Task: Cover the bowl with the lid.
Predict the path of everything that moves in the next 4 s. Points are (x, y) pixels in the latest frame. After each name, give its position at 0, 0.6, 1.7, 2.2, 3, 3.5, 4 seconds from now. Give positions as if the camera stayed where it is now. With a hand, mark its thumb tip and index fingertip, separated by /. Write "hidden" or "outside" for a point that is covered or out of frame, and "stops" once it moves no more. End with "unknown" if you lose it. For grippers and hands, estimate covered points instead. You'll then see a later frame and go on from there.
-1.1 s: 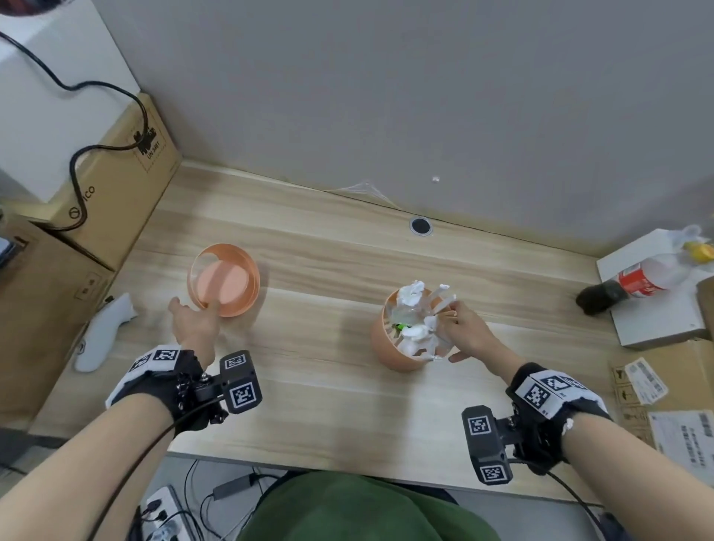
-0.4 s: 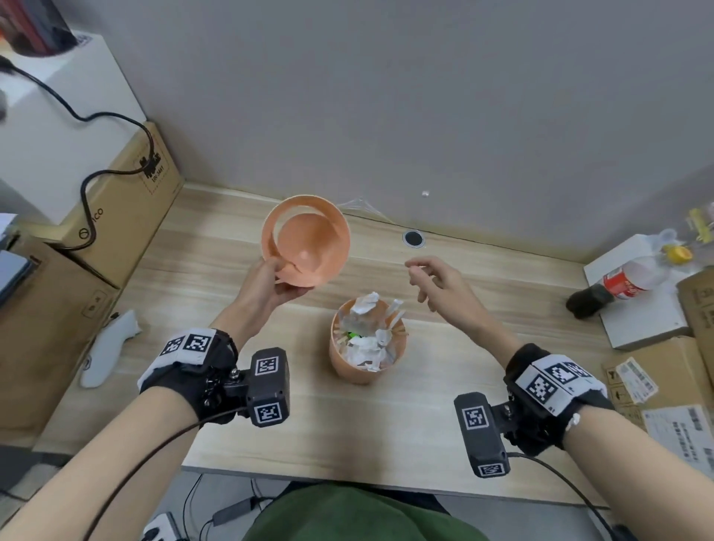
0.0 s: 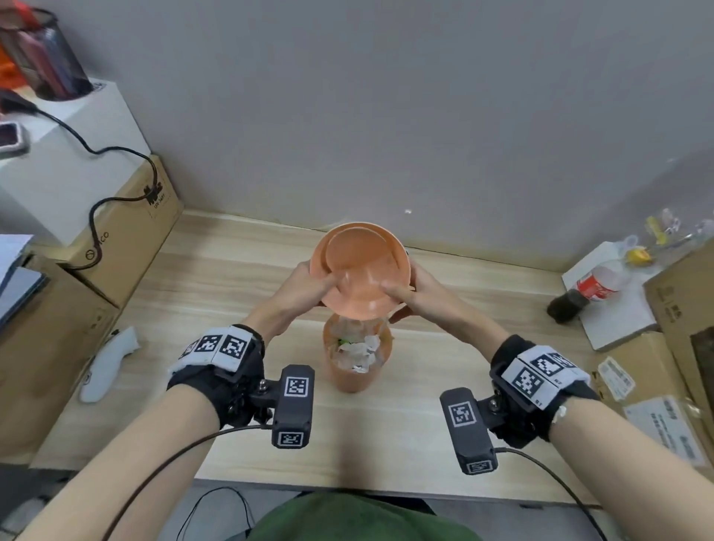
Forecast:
round peach plastic lid: (360, 269) (432, 296) (375, 313) (379, 321) (367, 332) (362, 329) (358, 327)
peach bowl filled with paper scraps: (357, 352) (357, 352) (365, 334) (371, 344) (364, 364) (353, 364) (347, 364)
left hand: (347, 270)/(349, 267) (417, 267)/(438, 258) (361, 384)/(346, 354) (368, 380)/(362, 328) (339, 354)/(351, 359) (341, 340)/(342, 343) (333, 337)/(322, 330)
right hand: (378, 282)/(379, 258) (452, 263)/(420, 276) (380, 291)/(374, 291) (387, 297)/(384, 295) (372, 315)/(381, 299) (364, 315)/(376, 298) (357, 308)/(366, 294)

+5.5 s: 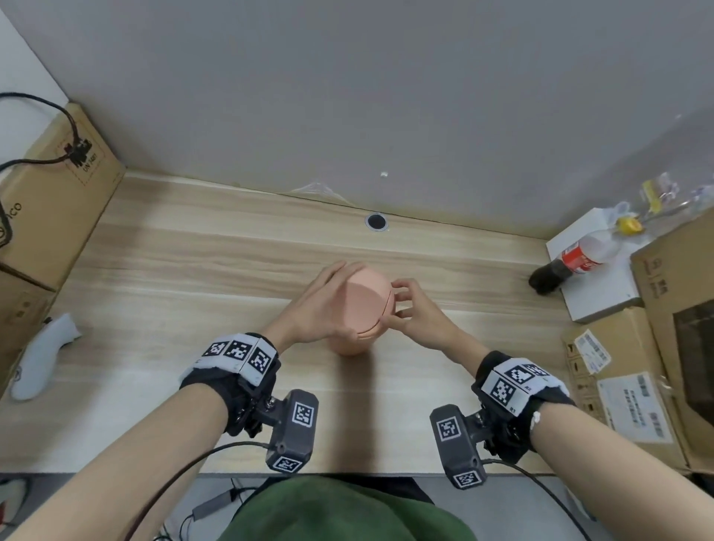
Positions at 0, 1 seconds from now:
round peach plastic lid: (364, 300) (393, 215)
peach bowl filled with paper scraps: (353, 340) (390, 252)
left hand: (357, 337)/(362, 263) (397, 247)/(378, 188)
right hand: (381, 319)/(390, 286) (415, 228)/(412, 201)

